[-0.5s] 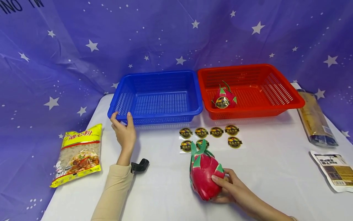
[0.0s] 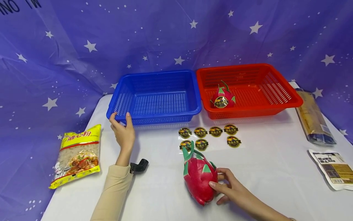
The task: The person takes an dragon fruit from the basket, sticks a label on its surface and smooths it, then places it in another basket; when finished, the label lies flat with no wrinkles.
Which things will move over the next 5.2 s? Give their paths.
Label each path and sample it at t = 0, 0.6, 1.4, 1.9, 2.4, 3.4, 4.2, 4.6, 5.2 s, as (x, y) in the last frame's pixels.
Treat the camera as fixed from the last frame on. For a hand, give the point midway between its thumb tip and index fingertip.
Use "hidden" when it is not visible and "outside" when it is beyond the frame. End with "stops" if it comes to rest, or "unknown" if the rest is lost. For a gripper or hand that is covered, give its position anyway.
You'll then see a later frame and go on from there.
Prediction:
left hand: (119, 113) (113, 114) (200, 131) (209, 132) (212, 135) (214, 133) (213, 127) stops
right hand: (212, 177) (222, 166) (246, 142) (246, 134) (241, 133) (236, 135) stops

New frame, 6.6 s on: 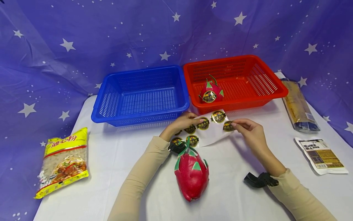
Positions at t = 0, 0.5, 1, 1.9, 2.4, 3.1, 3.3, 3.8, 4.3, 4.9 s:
pink dragon fruit: (191, 174) (191, 174) (191, 174) (192, 173) (195, 175) (199, 179) (200, 180) (199, 175) (195, 157) (196, 155)
round black and gold label: (229, 126) (234, 128) (237, 132) (213, 161) (208, 166) (208, 167) (207, 168) (205, 169) (201, 170) (198, 169)
left hand: (203, 122) (203, 122) (197, 120) (176, 155) (181, 160) (190, 165) (189, 164) (192, 159) (188, 143) (190, 138)
right hand: (232, 123) (238, 124) (241, 128) (215, 157) (211, 162) (210, 162) (210, 162) (207, 164) (203, 164) (198, 165)

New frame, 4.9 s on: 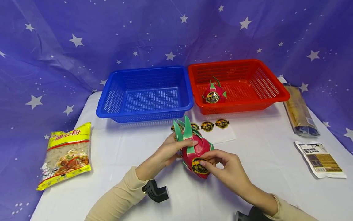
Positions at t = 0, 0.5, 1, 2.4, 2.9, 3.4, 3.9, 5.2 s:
pink dragon fruit: (197, 154) (198, 155) (200, 155) (207, 151) (206, 152) (205, 153) (206, 152) (208, 161)
round black and gold label: (201, 166) (200, 167) (203, 166) (209, 162) (207, 161) (207, 162) (208, 161) (209, 172)
left hand: (193, 137) (194, 138) (196, 140) (197, 140) (196, 139) (195, 140) (196, 139) (200, 145)
right hand: (200, 163) (200, 164) (201, 160) (210, 147) (213, 145) (214, 145) (207, 152) (215, 142)

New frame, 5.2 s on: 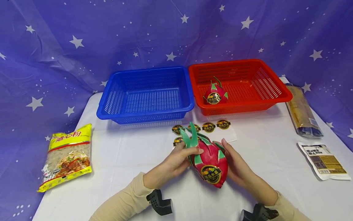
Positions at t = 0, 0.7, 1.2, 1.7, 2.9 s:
pink dragon fruit: (210, 162) (212, 167) (244, 123) hidden hidden
round black and gold label: (211, 174) (212, 181) (240, 137) hidden hidden
left hand: (201, 147) (204, 145) (200, 113) (204, 101) (203, 101)
right hand: (216, 144) (215, 154) (252, 109) unknown

